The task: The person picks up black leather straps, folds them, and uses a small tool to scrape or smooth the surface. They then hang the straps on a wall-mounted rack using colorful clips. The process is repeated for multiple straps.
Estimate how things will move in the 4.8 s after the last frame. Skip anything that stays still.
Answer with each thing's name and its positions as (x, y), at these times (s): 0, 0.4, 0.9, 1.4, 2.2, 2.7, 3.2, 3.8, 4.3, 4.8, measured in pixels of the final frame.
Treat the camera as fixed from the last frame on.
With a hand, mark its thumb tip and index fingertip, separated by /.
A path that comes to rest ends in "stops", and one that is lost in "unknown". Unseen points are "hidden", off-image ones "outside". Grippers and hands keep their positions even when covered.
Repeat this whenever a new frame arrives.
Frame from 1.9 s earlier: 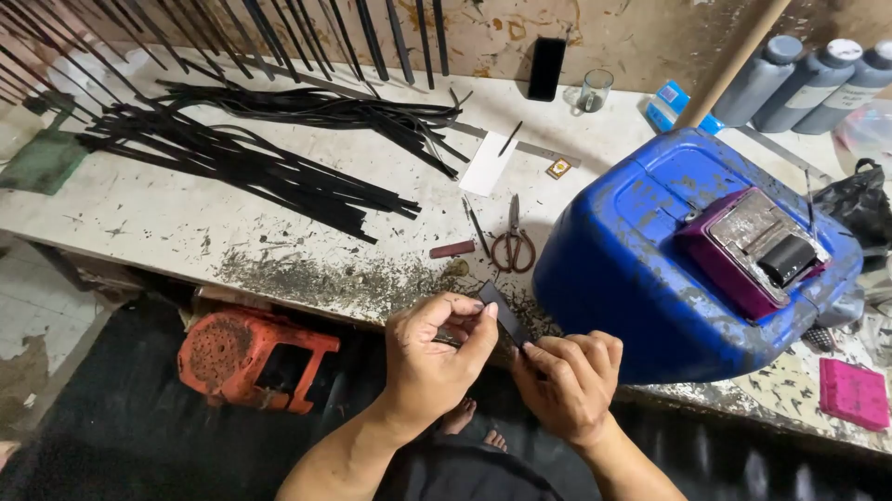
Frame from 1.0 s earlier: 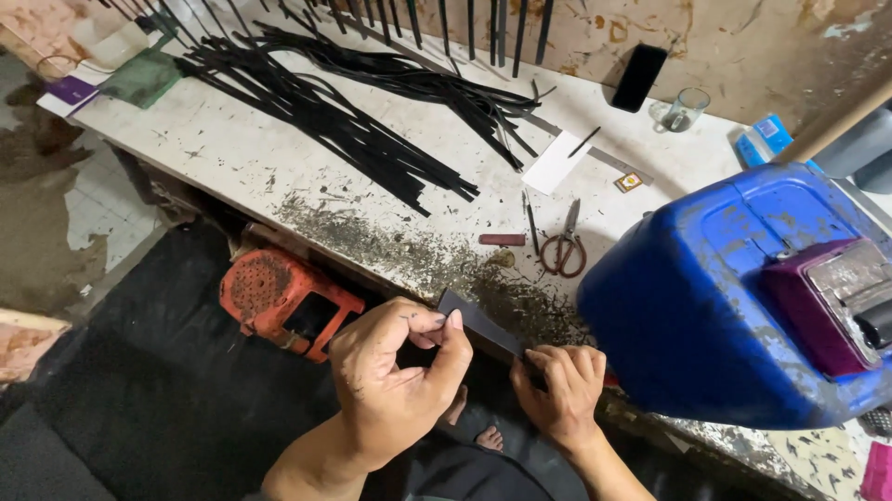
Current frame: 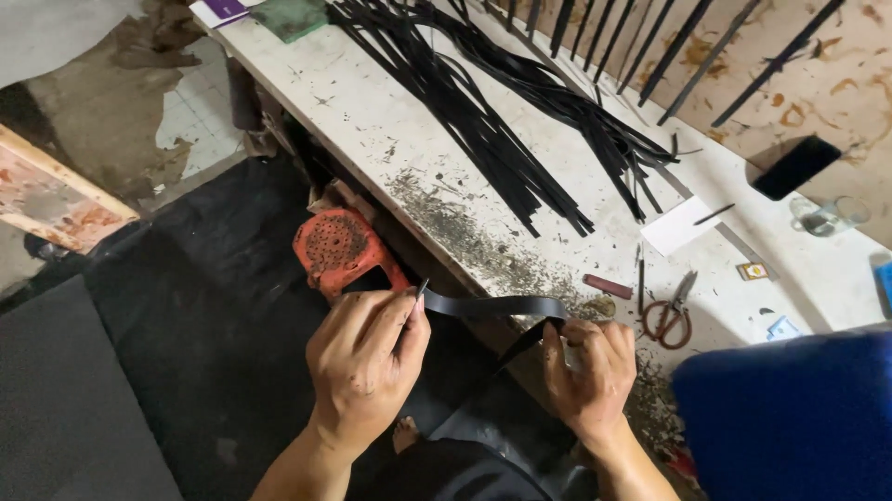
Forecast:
wide black leather strap: (530, 305) (450, 266) (371, 238) (345, 227) (361, 207) (357, 206) (315, 183) (272, 163) (242, 146) (192, 66)
left hand: (418, 294)/(418, 298) (325, 273)/(326, 283) (245, 266)/(242, 275) (222, 272)/(219, 282) (255, 276)/(249, 283) (252, 280)/(248, 288) (202, 247)/(198, 260) (156, 228)/(146, 240) (133, 228)/(127, 242) (115, 185)/(106, 196)
right hand: (549, 327)/(565, 337) (482, 275)/(493, 286) (410, 244)/(414, 248) (385, 227)/(389, 239) (393, 205)/(399, 215) (388, 206)/(393, 210) (353, 185)/(358, 190) (314, 165)/(316, 171) (279, 143)/(280, 149) (215, 51)/(218, 58)

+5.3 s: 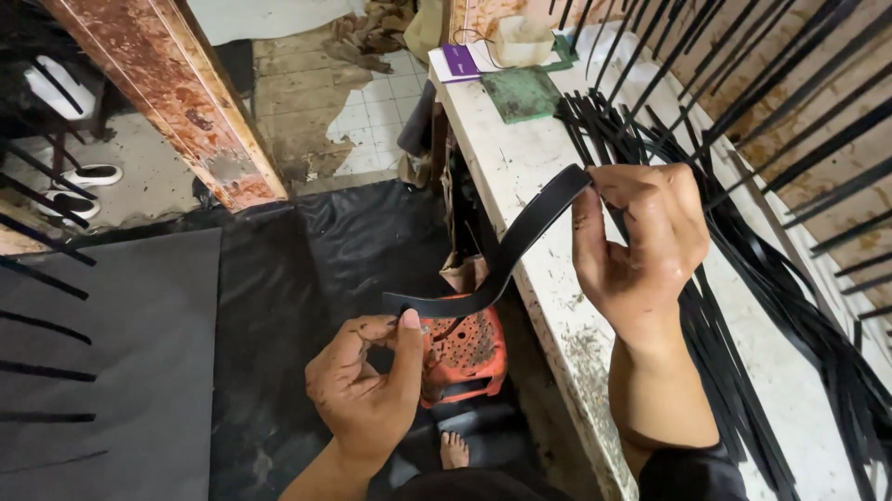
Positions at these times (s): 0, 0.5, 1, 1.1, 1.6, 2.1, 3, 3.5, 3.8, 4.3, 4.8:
wide black leather strap: (557, 193) (541, 114) (523, 51) (513, 33) (518, 10) outside hidden hidden hidden hidden hidden
left hand: (411, 319)/(406, 332) (423, 233)/(419, 248) (405, 190)/(403, 206) (393, 178)/(392, 193) (401, 140)/(401, 157) (405, 96)/(406, 114) outside unknown
right hand: (593, 182)/(599, 198) (565, 103)/(573, 113) (546, 41)/(552, 48) (537, 23)/(546, 32) (538, 2)/(545, 12) outside unknown

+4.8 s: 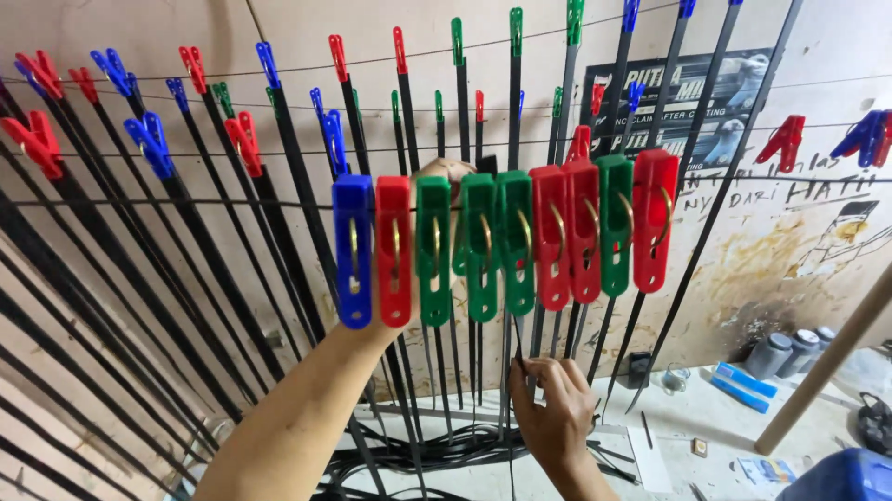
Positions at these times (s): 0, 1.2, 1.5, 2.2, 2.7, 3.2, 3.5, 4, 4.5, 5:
wide black leather strap: (517, 341) (517, 352) (519, 353) (514, 371) (510, 363) (502, 351) (486, 358) (470, 366) (467, 361) (463, 344)
red plastic clip: (580, 145) (570, 124) (542, 120) (527, 139) (522, 140) (502, 143) (480, 145) (454, 151) (432, 147) (424, 145)
left hand: (432, 172)/(462, 183) (519, 185)/(521, 183) (517, 181)/(519, 179) (513, 178)/(514, 175) (505, 193)/(511, 189) (496, 238)/(501, 237) (483, 287)/(487, 289) (468, 326)/(467, 288) (457, 322)/(459, 281) (452, 324)/(458, 333)
right hand: (516, 363)/(523, 371) (566, 147)/(566, 106) (559, 107)/(549, 88) (536, 115)/(530, 102) (529, 126)/(520, 108) (506, 127)/(495, 106) (484, 132)/(477, 111) (453, 138)/(451, 118) (433, 140)/(433, 116) (424, 135)/(424, 116)

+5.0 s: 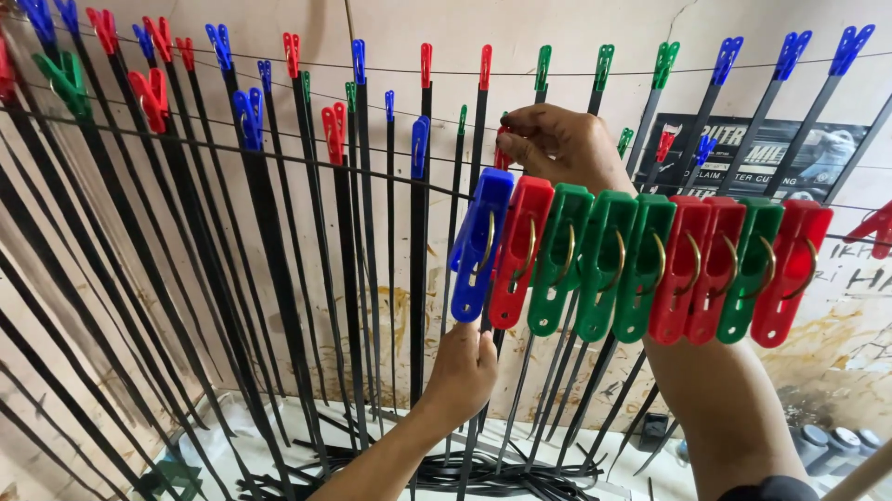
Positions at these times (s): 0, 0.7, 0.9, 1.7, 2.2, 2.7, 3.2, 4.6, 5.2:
wide black leather strap: (495, 355) (498, 346) (498, 346) (489, 327) (488, 340) (509, 309) outside stops
left hand: (487, 333)/(491, 342) (484, 338)/(490, 294) (483, 335)/(470, 292) (479, 355)/(473, 306) (472, 410)/(459, 356) (438, 499)/(444, 462) outside outside outside
right hand: (502, 143)/(505, 125) (511, 140)/(509, 120) (523, 144)/(524, 124) (521, 285)/(526, 259) (495, 352)/(495, 334) (446, 431)/(446, 415) outside/(403, 494) outside outside

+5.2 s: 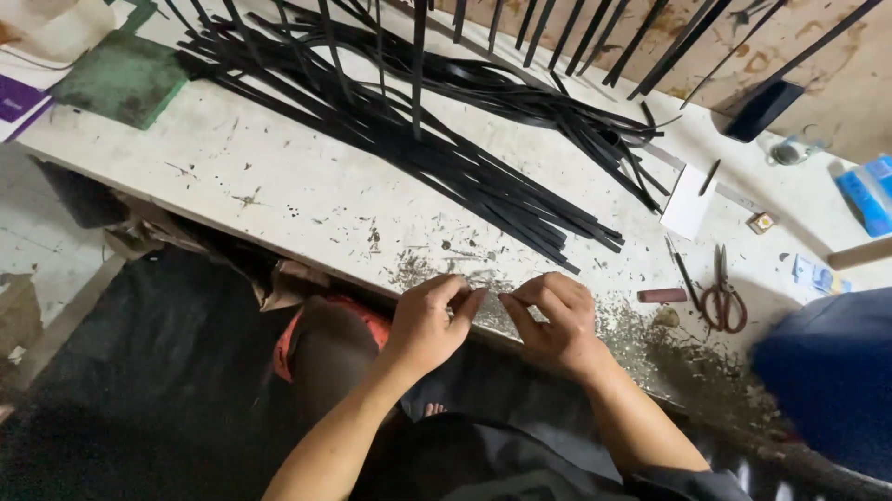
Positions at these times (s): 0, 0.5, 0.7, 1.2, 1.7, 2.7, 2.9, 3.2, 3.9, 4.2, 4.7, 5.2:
narrow black leather strap: hidden hidden hidden hidden hidden (447, 130) (451, 135) (481, 128) (588, 162) (657, 198) (846, 282) outside
left hand: (481, 293)/(471, 305) (526, 302)/(530, 301) (528, 284)/(529, 283) (555, 231)/(545, 234) (576, 218)/(567, 221) (571, 214)/(571, 214) (573, 210)/(576, 205) (601, 215)/(603, 210) (653, 253)/(653, 249) (697, 278)/(700, 273) outside outside
right hand: (506, 291)/(518, 302) (556, 302)/(558, 306) (573, 282)/(572, 280) (578, 227)/(578, 223) (578, 224)/(578, 219) (558, 235)/(564, 227) (573, 231)/(579, 221) (595, 233)/(610, 216) (702, 269)/(709, 264) (763, 299)/(779, 297) outside outside

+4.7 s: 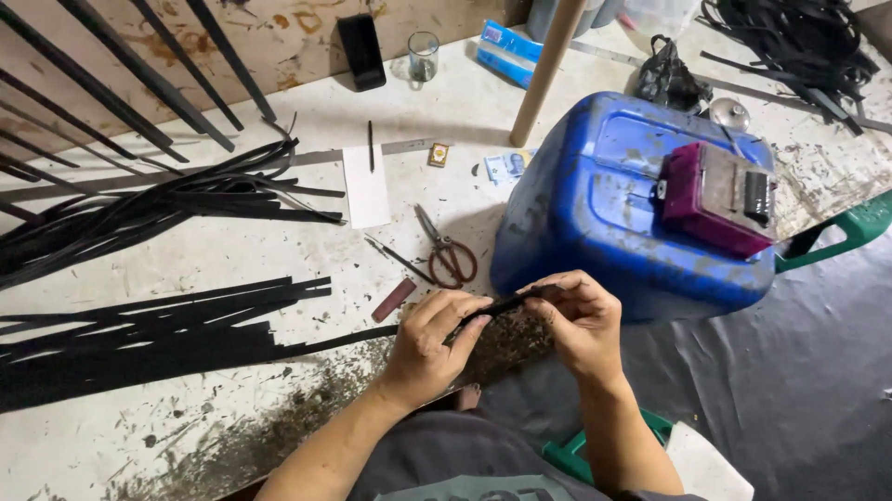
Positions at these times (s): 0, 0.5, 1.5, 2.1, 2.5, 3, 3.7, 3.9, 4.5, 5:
narrow black leather strap: (341, 341) (404, 406) (459, 378) (467, 359) (485, 349) (522, 335) (558, 346) (577, 333) (593, 338) (559, 265)
left hand: (490, 315)/(493, 303) (577, 294)/(581, 281) (541, 250)/(545, 251) (521, 229)/(518, 219) (481, 210)/(475, 210) (508, 264)/(498, 250) (510, 235)/(521, 238) (478, 241)/(485, 246) (518, 267)/(534, 233) (546, 270)/(552, 254)
right hand: (522, 300)/(535, 295) (574, 267)/(588, 253) (533, 225)/(541, 204) (530, 250)/(540, 215) (527, 251)/(535, 238) (530, 242)/(532, 236) (551, 245)/(551, 240) (570, 250)/(575, 242) (559, 271)/(563, 256) (562, 280)/(570, 263)

